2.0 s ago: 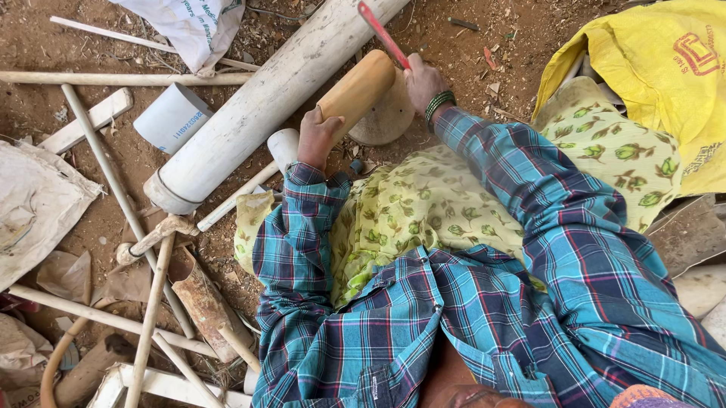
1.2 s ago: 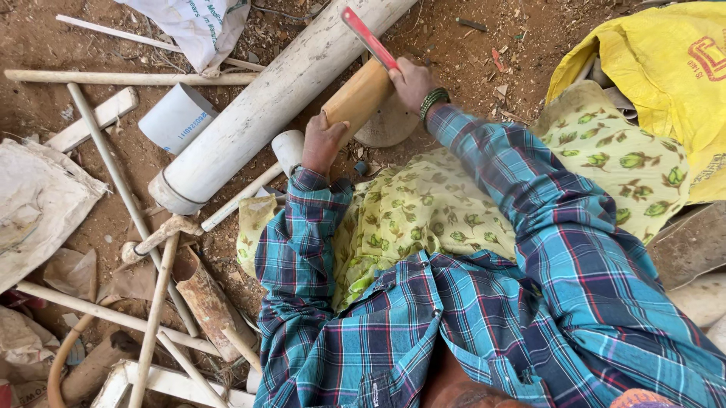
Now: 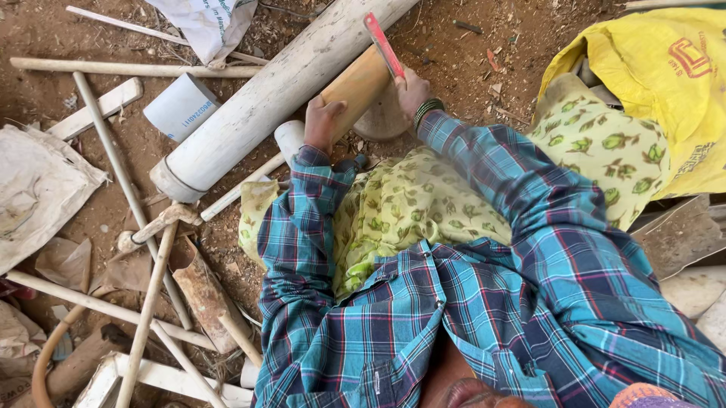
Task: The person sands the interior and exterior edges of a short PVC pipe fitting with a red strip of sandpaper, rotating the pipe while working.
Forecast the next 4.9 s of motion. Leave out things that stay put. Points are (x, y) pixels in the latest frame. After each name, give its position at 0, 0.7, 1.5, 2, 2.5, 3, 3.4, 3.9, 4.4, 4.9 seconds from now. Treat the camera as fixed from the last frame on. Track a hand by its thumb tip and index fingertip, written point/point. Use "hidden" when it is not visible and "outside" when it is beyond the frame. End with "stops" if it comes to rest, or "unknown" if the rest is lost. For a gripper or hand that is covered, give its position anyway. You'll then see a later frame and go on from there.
short tan PVC pipe fitting: (356, 87) (371, 89) (380, 91) (374, 90) stops
red sanding strip: (385, 48) (368, 77) (362, 81) (383, 56) (409, 46) (376, 66) (358, 82) (376, 60) (397, 44) (354, 77)
left hand: (344, 103)/(345, 99) (365, 120)/(358, 115) (377, 132)/(369, 129) (374, 128)/(363, 129) (373, 127)/(361, 129) (368, 121)/(359, 123) (368, 118)/(357, 121) (369, 122)/(359, 121) (368, 123)/(361, 122) (374, 126)/(365, 127)
right hand: (392, 90)/(391, 86) (400, 98)/(402, 103) (396, 94)/(401, 93) (406, 93)/(409, 94) (409, 85)/(413, 88) (402, 93)/(405, 96) (394, 100)/(398, 101) (398, 92)/(407, 89) (406, 83)/(413, 85) (393, 95)/(397, 89)

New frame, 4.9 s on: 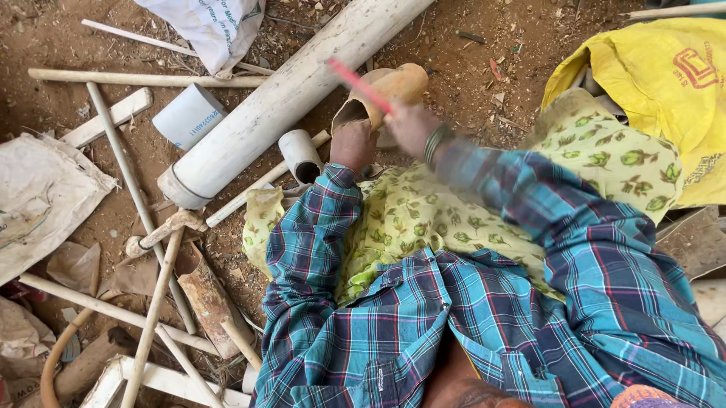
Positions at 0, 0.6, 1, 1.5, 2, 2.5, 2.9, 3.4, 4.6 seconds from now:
short tan PVC pipe fitting: (379, 97) (372, 108) (362, 104) (366, 103) (364, 101) (367, 101) (367, 95) (366, 95) (380, 97)
red sanding strip: (361, 87) (400, 64) (394, 72) (358, 87) (361, 84) (403, 63) (375, 73) (376, 73) (363, 89)
left hand: (378, 135)/(369, 136) (384, 132)/(369, 133) (377, 129)/(360, 132) (377, 129)/(360, 133) (371, 122)/(353, 133) (375, 125)/(356, 133) (372, 118)/(354, 125) stops

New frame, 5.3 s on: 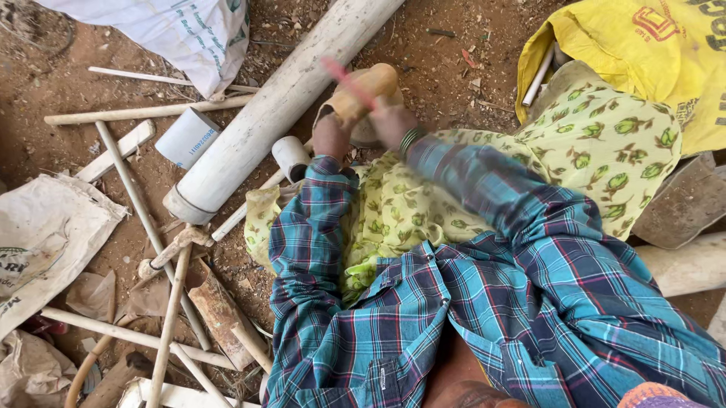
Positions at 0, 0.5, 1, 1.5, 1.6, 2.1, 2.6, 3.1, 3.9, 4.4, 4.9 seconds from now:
red sanding strip: (349, 84) (352, 79) (392, 65) (372, 77) (348, 87) (381, 78) (382, 77) (348, 89) (347, 79) (377, 67) (365, 74)
left hand: (355, 114)/(342, 127) (337, 108)/(331, 123) (348, 118)/(335, 126) (361, 125)/(346, 125) (360, 124)/(344, 126) (359, 117)/(341, 124) (360, 116)/(343, 122) (361, 116)/(342, 124) (363, 119)/(347, 122) (361, 129)/(349, 127) (366, 130)/(354, 127)

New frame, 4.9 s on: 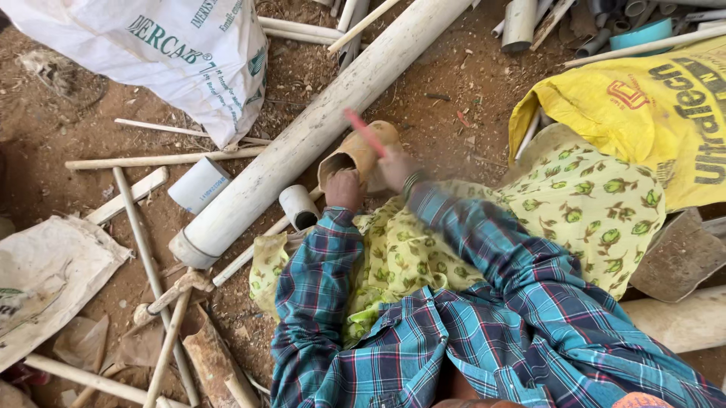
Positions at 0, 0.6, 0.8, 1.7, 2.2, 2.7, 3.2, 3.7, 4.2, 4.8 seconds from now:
short tan PVC pipe fitting: (358, 155) (357, 158) (356, 160) (357, 154) (355, 153) (357, 154) (361, 154) (381, 131) stops
red sanding strip: (366, 135) (362, 134) (362, 138) (351, 140) (380, 128) (391, 126) (394, 134) (418, 129) (411, 122) (380, 114)
left hand: (367, 184)/(356, 181) (363, 183)/(353, 183) (363, 183)/(351, 183) (365, 178)/(351, 177) (363, 175)/(349, 175) (363, 175)/(349, 172) (365, 168)/(347, 160) (381, 147)/(367, 151) (383, 155)/(369, 166) (389, 159)/(381, 159)
right hand: (382, 156)/(387, 154) (384, 157)/(389, 155) (381, 160)/(387, 158) (383, 159)/(388, 157) (389, 158)/(393, 158) (394, 152)/(402, 150) (401, 153)/(406, 152) (420, 149)/(422, 143) (427, 134)/(421, 121) (412, 132)/(405, 108)

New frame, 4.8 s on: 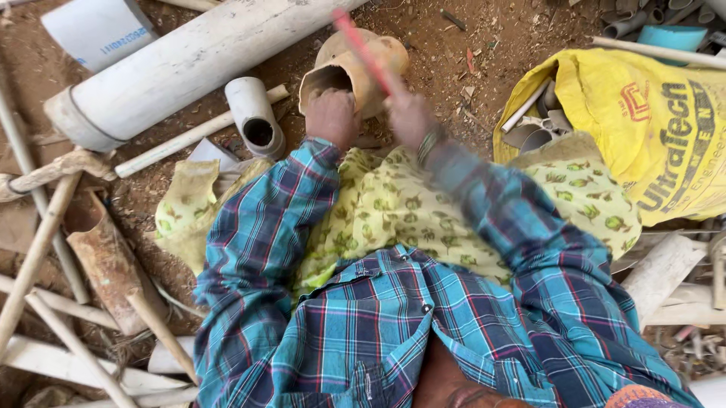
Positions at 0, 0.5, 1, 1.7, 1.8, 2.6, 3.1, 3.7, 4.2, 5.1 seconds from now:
short tan PVC pipe fitting: (354, 79) (347, 83) (338, 81) (330, 106) (325, 107) (323, 100) (326, 100) (324, 98) (333, 99) (335, 96)
red sanding strip: (365, 56) (358, 63) (361, 70) (348, 84) (349, 79) (361, 70) (369, 72) (341, 72) (376, 69) (375, 62)
left hand: (360, 115)/(349, 111) (355, 133)/(346, 123) (354, 134)/(349, 128) (351, 124)/(334, 117) (348, 125)/(331, 118) (348, 123)/(326, 117) (346, 122)/(326, 116) (340, 115)/(324, 113) (341, 124)/(330, 117) (347, 121)/(333, 115)
right hand: (395, 92)/(396, 60) (386, 103)/(385, 63) (380, 114)/(380, 72) (380, 114)/(378, 76) (381, 116)/(378, 78) (377, 117)/(371, 73) (375, 115)/(371, 71) (371, 116)/(374, 88) (377, 118)/(382, 78) (376, 111)/(381, 73)

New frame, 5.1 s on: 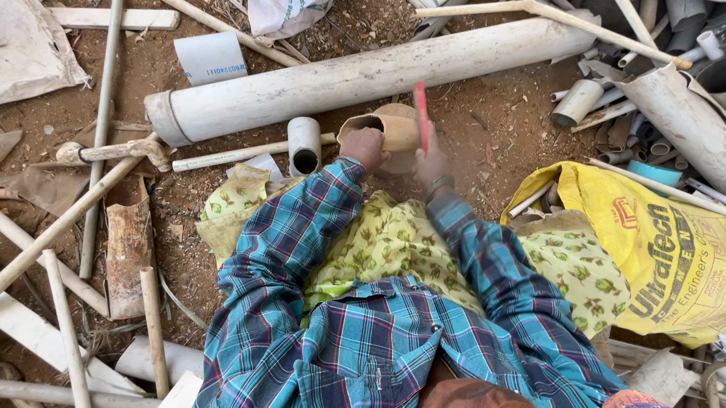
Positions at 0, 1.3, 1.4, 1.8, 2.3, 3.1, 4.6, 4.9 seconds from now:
red sanding strip: (422, 117) (401, 120) (397, 118) (396, 119) (433, 121) (436, 121) (415, 118) (425, 124)
right hand: (412, 154)/(424, 126) (410, 154)/(423, 124) (413, 155)/(424, 125) (409, 155)/(421, 129) (421, 158)/(434, 133) (421, 155)/(432, 139) (418, 158)/(430, 131) (423, 159)/(439, 128)

